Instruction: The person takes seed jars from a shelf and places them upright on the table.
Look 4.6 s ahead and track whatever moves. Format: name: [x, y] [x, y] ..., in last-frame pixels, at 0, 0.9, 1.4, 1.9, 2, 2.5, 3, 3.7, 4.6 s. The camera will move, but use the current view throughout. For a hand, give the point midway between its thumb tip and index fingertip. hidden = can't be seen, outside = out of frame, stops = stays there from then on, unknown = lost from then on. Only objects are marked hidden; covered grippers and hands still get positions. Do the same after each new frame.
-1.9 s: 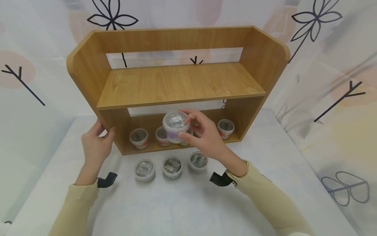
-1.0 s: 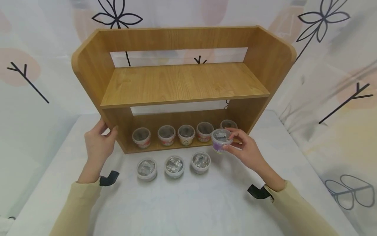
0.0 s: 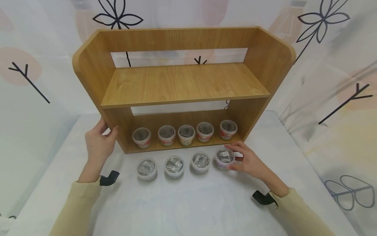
left hand: [119, 118] [118, 118] [119, 118] [119, 118] [119, 118] [120, 118] [120, 119] [114, 129] [147, 136]
right hand: [231, 158] [235, 155] [247, 138] [266, 122] [266, 119] [266, 106] [263, 103] [261, 104] [260, 105]

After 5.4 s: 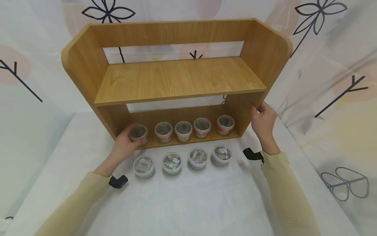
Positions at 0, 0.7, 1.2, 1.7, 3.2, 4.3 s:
seed jar with red and white label: [138, 135] [139, 135] [138, 133] [135, 137] [154, 181] [158, 183]
left hand: [146, 132] [145, 131] [143, 129] [141, 134] [167, 183] [168, 184]

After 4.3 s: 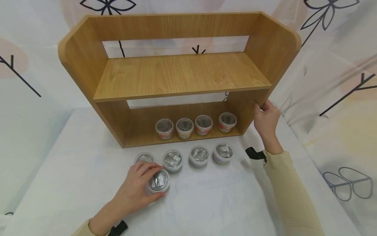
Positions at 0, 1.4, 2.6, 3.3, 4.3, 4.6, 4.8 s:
left hand: [168, 182] [156, 141] [170, 122] [171, 126] [170, 122] [171, 123] [173, 124]

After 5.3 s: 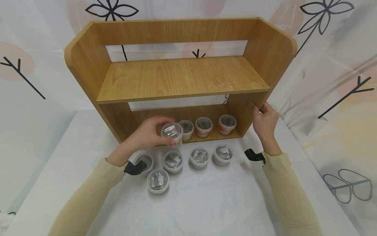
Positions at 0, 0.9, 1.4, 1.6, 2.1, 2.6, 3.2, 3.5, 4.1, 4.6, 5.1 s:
seed jar with pink and white label: [172, 134] [182, 154] [188, 165] [189, 168] [188, 172] [189, 174] stops
left hand: [179, 132] [190, 154] [196, 165] [197, 169] [198, 173] [198, 175] [198, 177] [198, 177] [195, 166] [188, 148] [186, 131]

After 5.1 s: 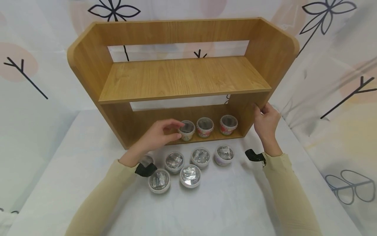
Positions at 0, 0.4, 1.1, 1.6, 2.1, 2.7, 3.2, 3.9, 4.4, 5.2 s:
seed jar with cream patterned label: [187, 130] [187, 130] [187, 130] [187, 130] [186, 131] [186, 129] [187, 129] [197, 137] [203, 144] [213, 158]
left hand: [187, 132] [189, 124] [193, 125] [193, 128] [193, 128] [193, 126] [194, 126] [204, 135] [211, 142] [222, 157]

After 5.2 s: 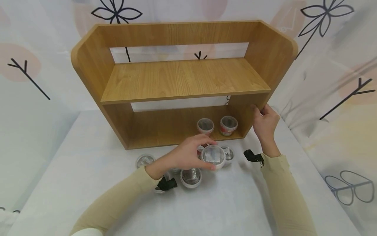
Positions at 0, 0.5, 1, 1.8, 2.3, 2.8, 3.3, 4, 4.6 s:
seed jar with cream patterned label: [213, 157] [216, 164] [217, 166] [219, 171] stops
left hand: [222, 157] [226, 164] [227, 167] [227, 172] [226, 174] [227, 168] [223, 156] [213, 131] [212, 125]

